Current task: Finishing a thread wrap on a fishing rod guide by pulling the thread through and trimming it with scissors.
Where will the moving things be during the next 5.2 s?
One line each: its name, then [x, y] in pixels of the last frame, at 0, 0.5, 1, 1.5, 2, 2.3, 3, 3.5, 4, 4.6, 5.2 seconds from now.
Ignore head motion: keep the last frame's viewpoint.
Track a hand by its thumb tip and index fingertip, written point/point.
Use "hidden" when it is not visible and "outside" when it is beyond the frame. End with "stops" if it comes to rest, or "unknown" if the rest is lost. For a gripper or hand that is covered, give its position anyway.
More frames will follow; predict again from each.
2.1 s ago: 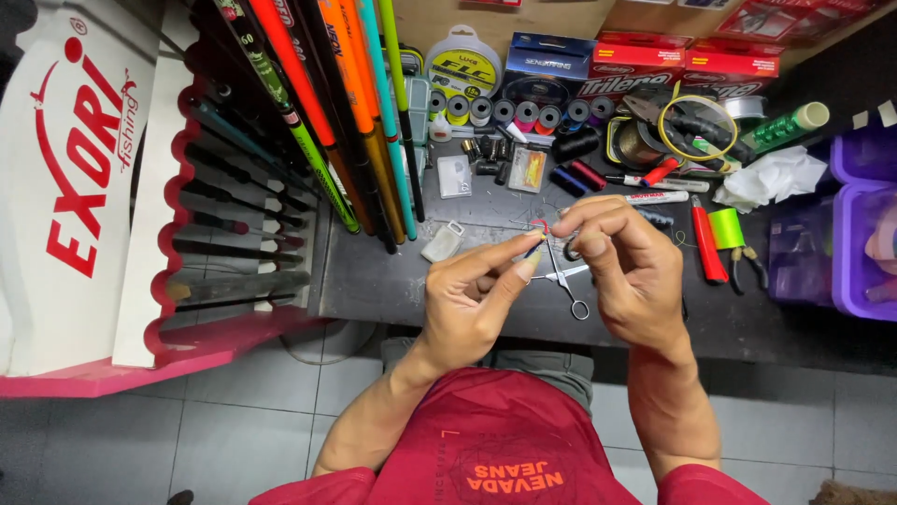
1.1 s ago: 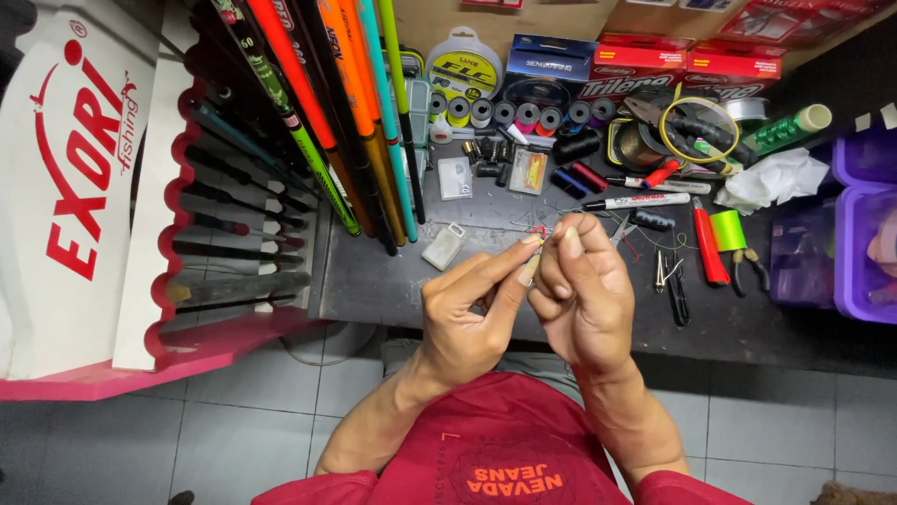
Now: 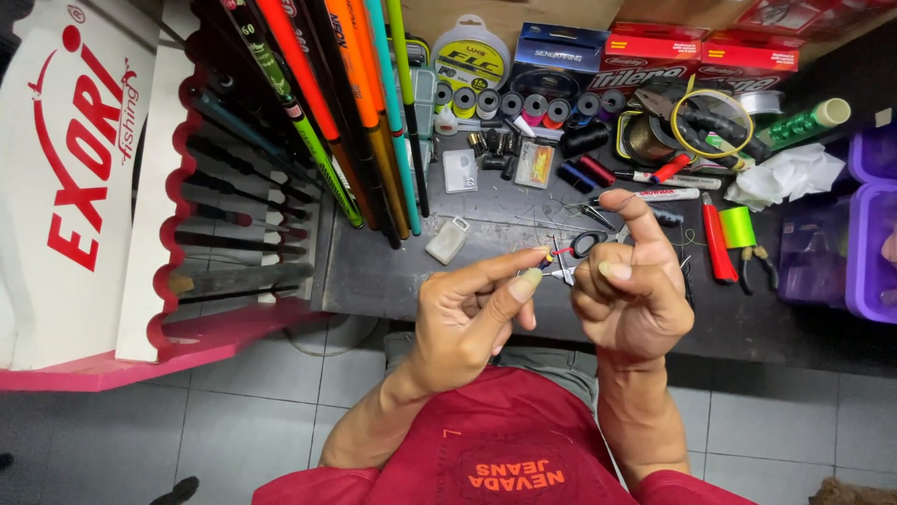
thin dark blue fishing rod tip with red end: [541, 264] [542, 272] [545, 275] [542, 261] [542, 264] [544, 272] [532, 286] [538, 282] [539, 280] [496, 273] [488, 275]
left hand: [527, 285]/[544, 256] [545, 283]/[542, 273] [543, 283]/[551, 256] [538, 277]/[547, 253] [538, 277]/[548, 256] [539, 286]/[553, 264] [539, 299]/[531, 279] [537, 292]/[537, 279] [538, 289]/[549, 273] [517, 242]/[531, 218] [508, 241]/[520, 212]
right hand: [611, 279]/[609, 195] [608, 275]/[604, 193] [606, 274]/[602, 192] [615, 222]/[619, 230] [572, 265]/[554, 239] [582, 285]/[575, 275] [580, 280]/[574, 272] [577, 279]/[572, 271] [574, 277]/[571, 272] [623, 195]/[617, 219] [612, 215]/[604, 235]

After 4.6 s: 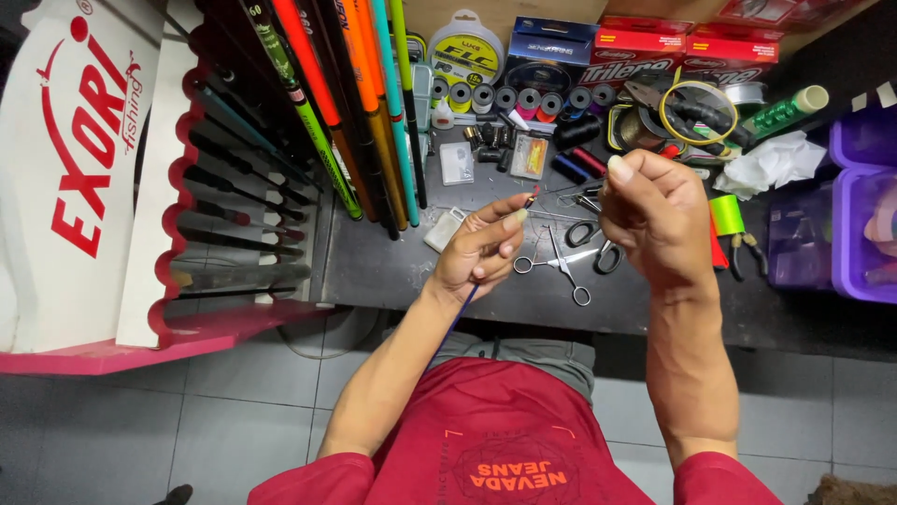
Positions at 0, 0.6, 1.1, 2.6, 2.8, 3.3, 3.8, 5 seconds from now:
thin dark blue fishing rod tip with red end: [493, 252] [486, 255] [509, 236] [517, 229] [516, 235] [530, 238] [531, 249] [541, 245]
left hand: [513, 222]/[527, 198] [505, 221]/[516, 192] [523, 238]/[526, 204] [528, 218]/[544, 193] [528, 224]/[544, 197] [532, 255]/[542, 223] [536, 268]/[540, 227] [537, 255]/[545, 228]
right hand: [614, 165]/[609, 190] [604, 187]/[597, 208] [581, 218]/[555, 194] [582, 200]/[577, 194] [584, 201]/[581, 194] [603, 248]/[595, 162] [599, 252]/[589, 165] [595, 247]/[587, 167]

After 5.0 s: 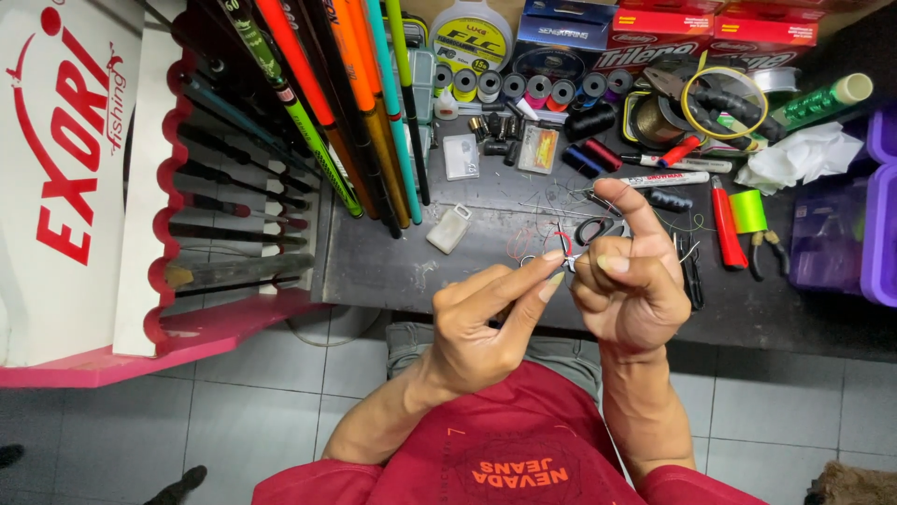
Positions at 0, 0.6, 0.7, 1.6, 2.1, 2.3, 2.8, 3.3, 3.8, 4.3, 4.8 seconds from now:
thin dark blue fishing rod tip with red end: [552, 274] [546, 273] [544, 273] [544, 278] [495, 247] [484, 241] [487, 241] [491, 251] [490, 255] stops
black-handled scissors: [596, 229] [596, 229] [596, 229] [596, 229] [596, 229] [596, 229] [596, 229] [596, 229] [620, 228] [617, 229] [610, 235]
left hand: [548, 283]/[557, 257] [552, 274]/[567, 252] [552, 271]/[567, 250] [542, 283]/[557, 263] [497, 263]/[501, 234] [487, 259]/[488, 234] [488, 258]/[490, 234] [489, 269]/[496, 242] [487, 274]/[493, 247] stops
right hand: [611, 270]/[604, 180] [598, 251]/[597, 182] [612, 250]/[619, 196] [654, 205]/[644, 190] [710, 273]/[709, 268] [707, 280]/[714, 273] [695, 269]/[716, 256] [568, 273]/[578, 252] [597, 241]/[633, 231] [595, 240]/[635, 232] [594, 249]/[630, 240]

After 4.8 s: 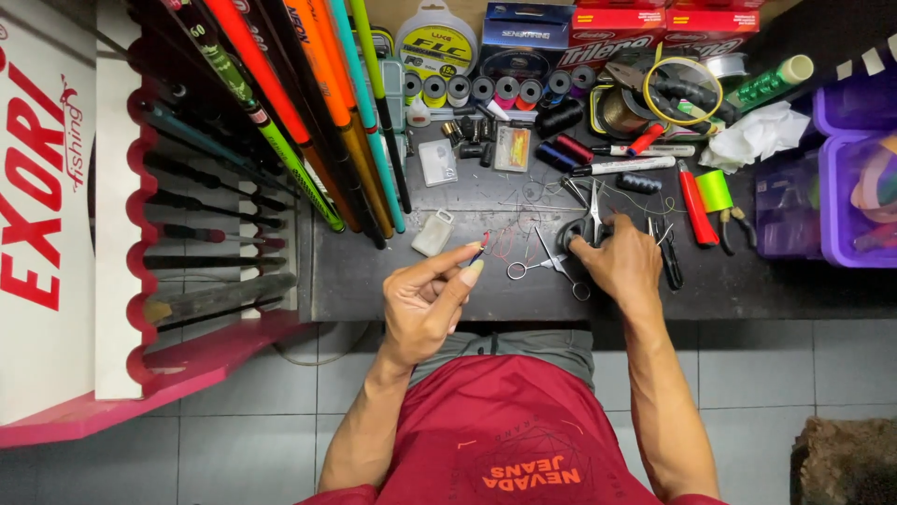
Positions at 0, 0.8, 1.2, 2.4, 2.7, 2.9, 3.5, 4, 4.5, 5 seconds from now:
thin dark blue fishing rod tip with red end: [475, 257] [495, 258] [502, 258] [507, 263] [508, 263] [504, 260] [479, 270] stops
black-handled scissors: [590, 224] [606, 241] [620, 306] [585, 316] [588, 316] [597, 292] [625, 259] [616, 256] stops
left hand: [473, 275]/[477, 248] [492, 272]/[498, 247] [496, 275]/[504, 246] [501, 280]/[513, 250] [502, 279]/[515, 250] [499, 277]/[509, 248] [479, 287]/[482, 260] stops
right hand: [576, 239]/[608, 227] [604, 257]/[616, 218] [639, 332]/[590, 282] [590, 337]/[536, 306] [583, 338]/[538, 305] [579, 320]/[550, 274] [617, 280]/[639, 249] [580, 256]/[583, 245] [506, 232]/[513, 229] [539, 229]/[544, 229]

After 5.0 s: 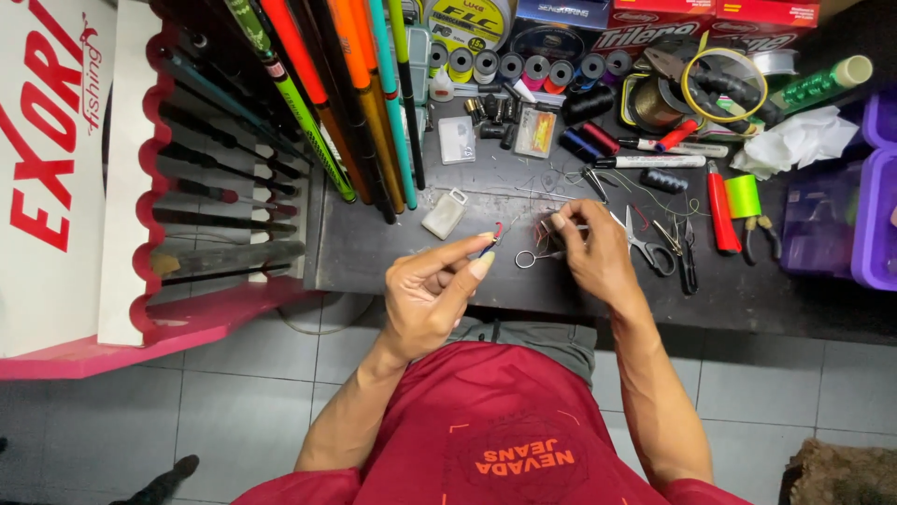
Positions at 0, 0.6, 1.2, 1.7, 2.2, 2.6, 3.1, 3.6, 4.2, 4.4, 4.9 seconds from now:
thin dark blue fishing rod tip with red end: [486, 250] [512, 242] [546, 269] [518, 272] [547, 271] [547, 277] [562, 263] [564, 263] [548, 253] [544, 252] [554, 246]
dark blue thread spool: [579, 147] [579, 147] [579, 147] [582, 148] [588, 158] [599, 157] [599, 157] [599, 157] [622, 142] [635, 149] [583, 172]
left hand: [482, 267]/[489, 239] [513, 257]/[517, 231] [555, 273]/[569, 245] [602, 297]/[564, 216] [564, 250]/[586, 222] [578, 254]/[595, 228] [561, 249]/[598, 229] [564, 249]/[600, 230] [572, 233]/[597, 206] [567, 235]/[581, 206] [565, 242]/[580, 212]
right hand: [557, 217]/[562, 217] [680, 174]/[705, 147] [626, 140]/[647, 123] [614, 256]/[691, 267] [615, 267]/[694, 287] [624, 226]/[684, 261] [625, 200]/[684, 244] [605, 204]/[673, 196] [642, 296]/[601, 296] [661, 373]/[610, 357] [641, 251]/[632, 222]

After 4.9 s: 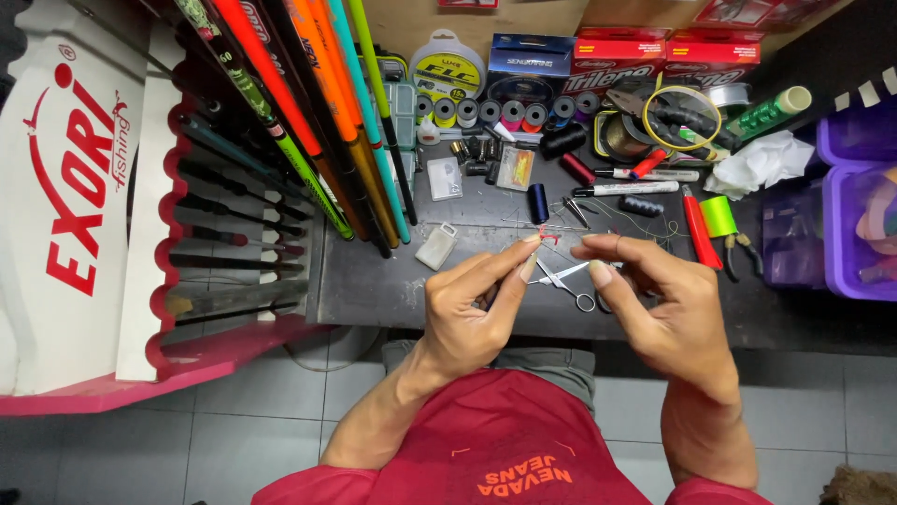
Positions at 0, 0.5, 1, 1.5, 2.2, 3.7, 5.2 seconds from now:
thin dark blue fishing rod tip with red end: [516, 269] [518, 266] [528, 274] [537, 280] [540, 289] [542, 294] [556, 313]
left hand: [527, 265]/[535, 238] [526, 270]/[530, 245] [529, 290]/[539, 263] [530, 297]/[545, 265] [540, 307]/[534, 303] [536, 306]/[544, 283] [554, 326]/[555, 327]
right hand: [596, 270]/[587, 245] [592, 296]/[570, 285] [593, 292]/[570, 282] [592, 291]/[568, 280] [589, 300]/[567, 283] [592, 305]/[579, 296] [599, 294]/[588, 307]

